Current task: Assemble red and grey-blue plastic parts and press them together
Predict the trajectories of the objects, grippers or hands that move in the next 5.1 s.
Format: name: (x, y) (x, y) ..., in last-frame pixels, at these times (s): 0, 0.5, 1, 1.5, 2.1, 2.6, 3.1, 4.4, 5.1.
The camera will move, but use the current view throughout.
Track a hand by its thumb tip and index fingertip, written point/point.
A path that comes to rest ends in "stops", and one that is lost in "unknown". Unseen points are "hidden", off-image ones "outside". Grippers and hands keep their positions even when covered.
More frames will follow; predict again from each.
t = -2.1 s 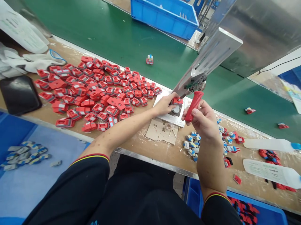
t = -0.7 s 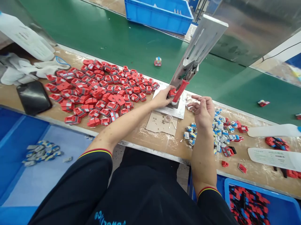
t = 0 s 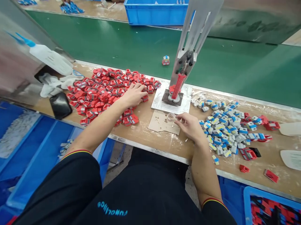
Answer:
red plastic housing: (143, 95) (145, 87) (160, 106) (167, 115) (166, 115) (166, 114) (163, 112) stops
thin applicator stick: (174, 119) (169, 114) (176, 112) (174, 113) (174, 112) (181, 112) (175, 117) (172, 114) (177, 113)
left hand: (141, 100)/(147, 98) (143, 91)/(146, 89) (165, 111)/(162, 103) (172, 119)/(171, 113) (172, 119)/(171, 113) (171, 118)/(169, 111) (167, 115)/(167, 110) stops
right hand: (175, 121)/(174, 120) (169, 116)/(168, 118) (180, 112)/(183, 114) (178, 111)/(183, 115) (178, 111)/(182, 115) (183, 112)/(187, 116) (174, 116)/(175, 119) (175, 112)/(179, 116) (179, 112)/(182, 116)

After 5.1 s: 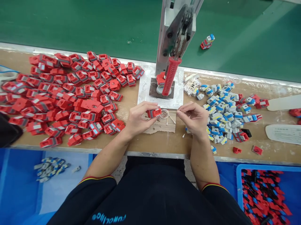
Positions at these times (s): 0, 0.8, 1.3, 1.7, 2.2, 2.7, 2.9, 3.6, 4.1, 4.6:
red-handled press lever: (170, 77) (170, 77) (170, 77) (170, 77) (170, 77) (170, 77) (170, 77) (170, 77) (170, 77) (179, 82)
red plastic housing: (154, 112) (153, 109) (155, 111) (155, 112) (156, 113) (157, 115) (159, 114) (157, 120) (147, 112) (150, 91)
grey-blue plastic insert: hidden (201, 96) (176, 113) (169, 115) (165, 116) (160, 125) (160, 124) (158, 131) (147, 121) (151, 99)
left hand: (159, 115)/(159, 110) (158, 115)/(157, 104) (160, 118)/(158, 101) (161, 120)/(159, 105) (162, 124)/(156, 104) (158, 131)/(160, 113) (163, 136)/(159, 109) (160, 143)/(155, 115) (150, 130)/(149, 108) (152, 104)/(154, 95)
right hand: (174, 111)/(178, 114) (199, 99)/(199, 95) (176, 116)/(174, 106) (168, 118)/(164, 111) (166, 117)/(160, 113) (161, 130)/(157, 108) (163, 129)/(161, 106) (159, 136)/(158, 115) (185, 119)/(180, 102) (204, 121)/(170, 103)

